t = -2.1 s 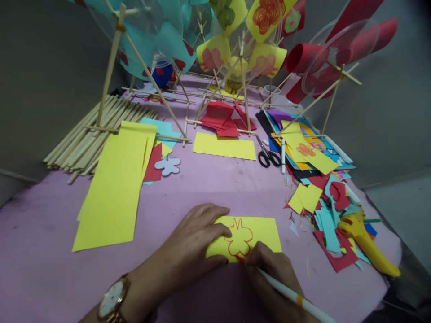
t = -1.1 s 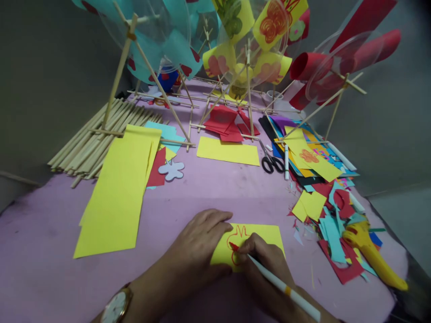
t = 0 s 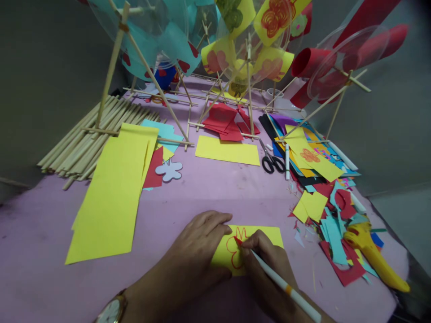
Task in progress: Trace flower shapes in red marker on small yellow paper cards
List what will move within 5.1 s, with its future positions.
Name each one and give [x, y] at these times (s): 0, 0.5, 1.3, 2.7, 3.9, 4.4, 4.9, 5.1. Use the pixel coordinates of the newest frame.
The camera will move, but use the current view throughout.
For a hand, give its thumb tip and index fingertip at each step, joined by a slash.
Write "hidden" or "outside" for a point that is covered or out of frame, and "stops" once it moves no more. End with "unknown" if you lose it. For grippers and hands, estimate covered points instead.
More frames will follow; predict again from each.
white marker with red tip: [277, 279] [276, 280] [274, 283] [274, 288] [279, 289] [284, 287] stops
right hand: [246, 249]/[244, 257] [245, 249]/[243, 259] [243, 253]/[240, 263] [243, 258]/[240, 271] [241, 259]/[244, 275] [247, 262]/[250, 274] [247, 261]/[248, 274] [246, 262]/[246, 275]

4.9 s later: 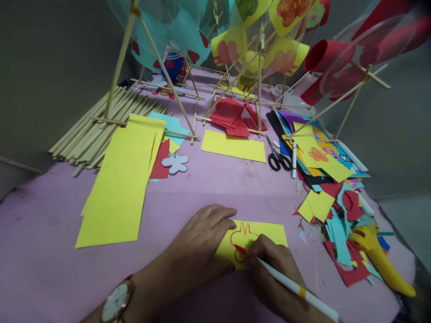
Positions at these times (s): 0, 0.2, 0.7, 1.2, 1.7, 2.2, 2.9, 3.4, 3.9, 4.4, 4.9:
white marker with red tip: [287, 282] [285, 282] [285, 283] [288, 281] [290, 281] [309, 260] [307, 278] [294, 273] [293, 272] [295, 273] [300, 274]
left hand: [229, 261]/[237, 234] [230, 262]/[237, 235] [232, 263]/[237, 234] [230, 265]/[236, 234] [227, 261]/[236, 234] [225, 265]/[235, 233] [219, 253]/[237, 230] [218, 251]/[242, 240] stops
right hand: [250, 255]/[251, 268] [249, 256]/[248, 268] [248, 254]/[249, 269] [251, 255]/[254, 268] [254, 258]/[256, 267] [270, 244]/[274, 252] [272, 248]/[273, 257] [264, 245]/[262, 251] [263, 244]/[260, 250] [266, 243]/[264, 250] [269, 245]/[268, 251]

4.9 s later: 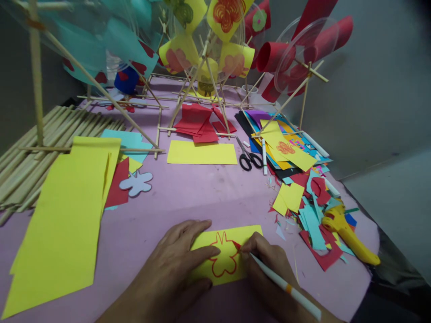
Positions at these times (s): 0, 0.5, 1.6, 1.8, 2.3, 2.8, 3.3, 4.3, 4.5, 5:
white marker with red tip: [277, 279] [279, 279] [277, 273] [266, 271] [257, 268] [256, 268] [256, 270] [257, 268] [259, 269] [262, 271]
left hand: [197, 271]/[220, 253] [198, 272]/[219, 254] [196, 272]/[213, 258] [193, 275]/[212, 260] [196, 278]/[211, 262] [198, 277]/[210, 262] stops
right hand: [247, 254]/[246, 261] [248, 256]/[248, 261] [245, 253]/[246, 259] [235, 250]/[236, 256] [230, 245]/[228, 253] [228, 248]/[227, 252] [228, 249]/[227, 256] [229, 247]/[228, 254] [231, 248]/[230, 254] [233, 251]/[233, 259]

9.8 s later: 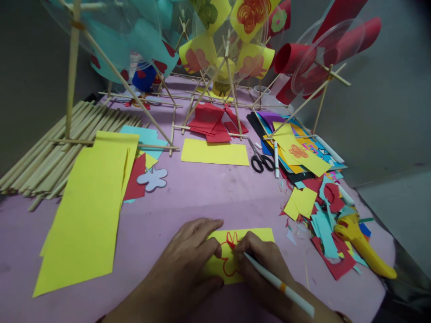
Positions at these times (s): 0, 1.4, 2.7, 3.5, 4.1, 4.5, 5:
white marker with red tip: [271, 277] [275, 269] stops
left hand: [211, 276]/[214, 265] [208, 273]/[226, 254] stops
right hand: [242, 253]/[238, 262] [245, 248]/[245, 255] [248, 244]/[248, 250] [249, 248]/[249, 254] [248, 246]/[248, 253] stops

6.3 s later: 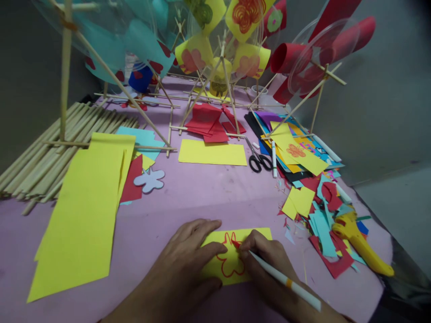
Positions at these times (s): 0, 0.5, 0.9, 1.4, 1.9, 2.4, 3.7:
right hand: [245, 251]/[246, 261] [245, 254]/[245, 263] [245, 253]/[245, 263] [240, 249]/[239, 254] [240, 248]/[238, 256] [242, 250]/[241, 259] [241, 248]/[241, 254]

